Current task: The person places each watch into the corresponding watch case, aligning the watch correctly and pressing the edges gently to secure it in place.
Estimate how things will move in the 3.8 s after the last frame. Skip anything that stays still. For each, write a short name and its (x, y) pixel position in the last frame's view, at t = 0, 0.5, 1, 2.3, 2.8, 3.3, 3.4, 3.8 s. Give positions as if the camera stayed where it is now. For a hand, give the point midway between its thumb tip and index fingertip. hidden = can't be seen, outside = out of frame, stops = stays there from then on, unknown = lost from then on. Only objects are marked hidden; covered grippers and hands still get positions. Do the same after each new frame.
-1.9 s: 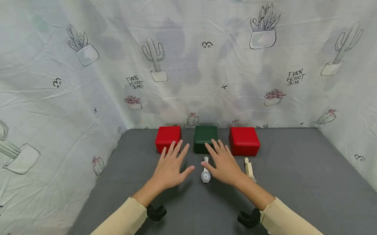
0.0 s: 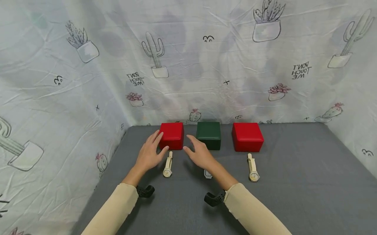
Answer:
left hand: (162, 141) (161, 138) (159, 136) (160, 136) (158, 131) (158, 126) stops
right hand: (183, 142) (179, 142) (178, 138) (176, 138) (179, 137) stops

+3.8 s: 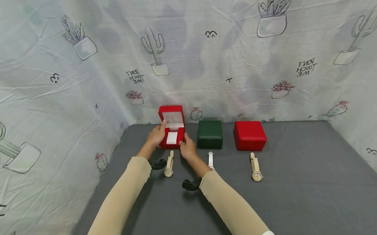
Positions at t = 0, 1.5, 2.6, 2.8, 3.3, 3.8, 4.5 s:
white watch cushion: (172, 138) (173, 138) (168, 129) (165, 131) (160, 143) (158, 152) (159, 161)
left hand: (161, 125) (172, 137) (166, 127) (164, 129) (159, 141) (157, 151) (158, 159)
right hand: (180, 137) (181, 138) (181, 138) (181, 137) (177, 142) (166, 159) (164, 167)

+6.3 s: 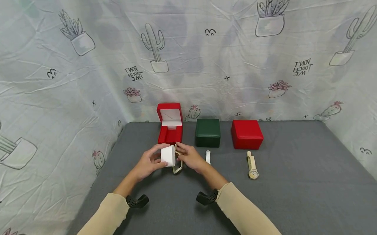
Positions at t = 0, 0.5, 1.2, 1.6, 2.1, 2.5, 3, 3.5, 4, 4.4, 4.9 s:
white watch cushion: (168, 156) (171, 160) (162, 145) (165, 146) (168, 146) (171, 149) (173, 151) (173, 151) (172, 148) (170, 143) (170, 141)
cream strap watch: (178, 166) (180, 170) (174, 153) (176, 150) (178, 147) (179, 151) (183, 152) (182, 148) (182, 146) (178, 141) (179, 139)
left hand: (167, 155) (171, 159) (160, 144) (164, 144) (167, 146) (170, 148) (174, 151) (173, 150) (170, 144) (166, 140) (168, 139)
right hand: (174, 150) (174, 153) (175, 156) (175, 153) (177, 148) (177, 149) (180, 144) (179, 143) (179, 148) stops

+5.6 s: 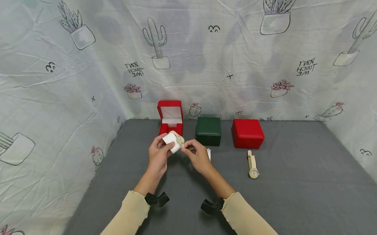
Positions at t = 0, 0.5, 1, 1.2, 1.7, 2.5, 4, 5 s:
white watch cushion: (172, 142) (171, 139) (175, 141) (175, 142) (178, 143) (185, 145) (183, 145) (187, 149)
cream strap watch: (180, 139) (179, 137) (183, 140) (182, 143) (183, 141) (188, 143) (181, 144) (187, 148)
left hand: (167, 138) (166, 135) (172, 137) (173, 138) (174, 139) (182, 143) (177, 143) (182, 148)
right hand: (180, 149) (179, 148) (184, 140) (182, 142) (181, 140) (185, 143) (184, 144) (185, 147)

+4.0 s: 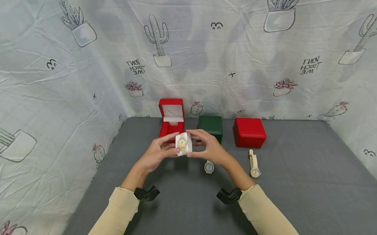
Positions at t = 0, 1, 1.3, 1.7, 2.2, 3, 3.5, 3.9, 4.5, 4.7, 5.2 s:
white watch cushion: (184, 144) (188, 148) (183, 148) (170, 136) (169, 129) (171, 131) (171, 131) (171, 131) (171, 131) (171, 131) hidden
cream strap watch: (183, 144) (188, 147) (183, 147) (170, 135) (169, 128) (171, 129) (172, 129) (172, 129) (172, 129) (172, 129) hidden
left hand: (178, 142) (183, 147) (179, 146) (166, 134) (165, 126) (167, 129) (161, 122) (158, 107) (157, 108) (155, 112) (155, 127)
right hand: (185, 144) (186, 146) (182, 145) (174, 141) (172, 140) (171, 139) (175, 136) (178, 135) (181, 131) stops

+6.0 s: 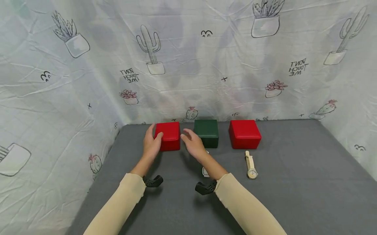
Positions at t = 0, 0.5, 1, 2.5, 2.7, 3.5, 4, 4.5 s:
white watch cushion: hidden hidden hidden (206, 137) (206, 137) (207, 137) (207, 137) (207, 129)
left hand: (155, 128) (182, 123) (194, 132) (197, 126) (197, 123) (205, 136) (206, 136) (206, 129)
right hand: (180, 132) (208, 123) (213, 129) (213, 137) stops

